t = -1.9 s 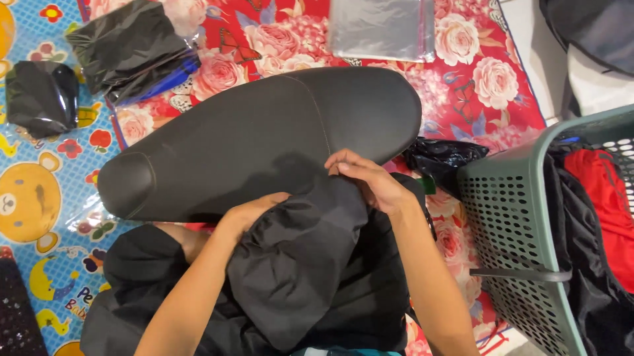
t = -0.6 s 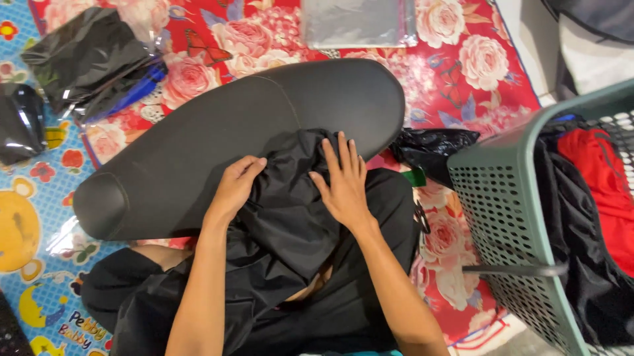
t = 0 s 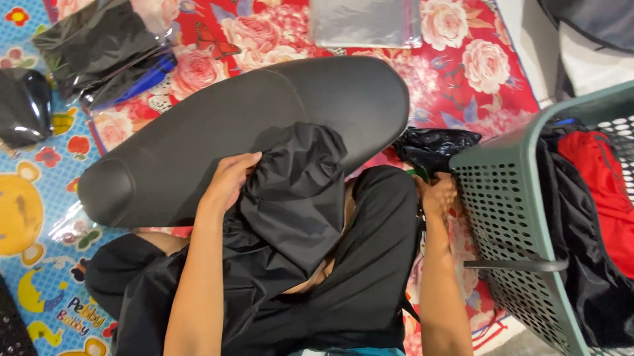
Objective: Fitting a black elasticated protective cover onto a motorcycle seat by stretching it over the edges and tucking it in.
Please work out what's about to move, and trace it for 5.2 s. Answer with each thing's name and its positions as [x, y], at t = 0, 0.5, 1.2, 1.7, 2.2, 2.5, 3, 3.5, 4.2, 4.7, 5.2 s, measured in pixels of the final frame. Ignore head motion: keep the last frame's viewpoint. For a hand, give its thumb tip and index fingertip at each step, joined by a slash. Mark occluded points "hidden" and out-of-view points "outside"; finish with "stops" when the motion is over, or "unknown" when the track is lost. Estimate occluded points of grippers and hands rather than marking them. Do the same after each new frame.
black elasticated seat cover: [275, 225] [281, 226] [276, 225] [282, 222] [280, 220] [273, 222] [263, 225] [263, 227] stops
small green pad: [421, 174] [399, 157] [312, 152] [318, 146] [286, 152] [300, 148] [278, 154] [275, 152] [280, 150] [280, 150] [271, 162]
left hand: [260, 157]/[260, 162] [264, 167]/[268, 160] [255, 146]/[267, 153] [268, 150]/[275, 159] [264, 145]/[268, 157] [269, 146]/[268, 158] [265, 144]/[266, 163] [262, 147]/[272, 160] [266, 150]/[275, 152] stops
right hand: [415, 178]/[435, 174] [398, 157]/[410, 157] [311, 142]/[313, 142] [316, 141]/[327, 126] [274, 168]/[280, 148] [299, 148]/[307, 143] [285, 156]/[268, 157] [282, 157]/[269, 158] [275, 162]/[270, 160] [276, 164]/[271, 163] [271, 169]/[268, 168]

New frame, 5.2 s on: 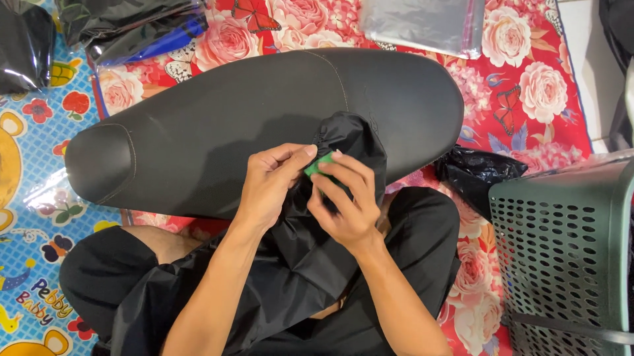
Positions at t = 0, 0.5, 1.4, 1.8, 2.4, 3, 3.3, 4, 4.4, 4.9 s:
small green pad: [320, 165] [340, 156] [325, 166] [333, 157] [329, 166] [320, 164] [327, 156] [336, 161] [319, 163] [326, 153]
right hand: [321, 173]/[320, 173] [336, 165]/[334, 164] [328, 173]/[320, 173] [328, 170]/[324, 170] [328, 174]/[330, 168] [319, 171]/[319, 172] [323, 169]/[321, 169] [342, 164]/[342, 160] [320, 166]/[322, 166] [323, 162]/[322, 161]

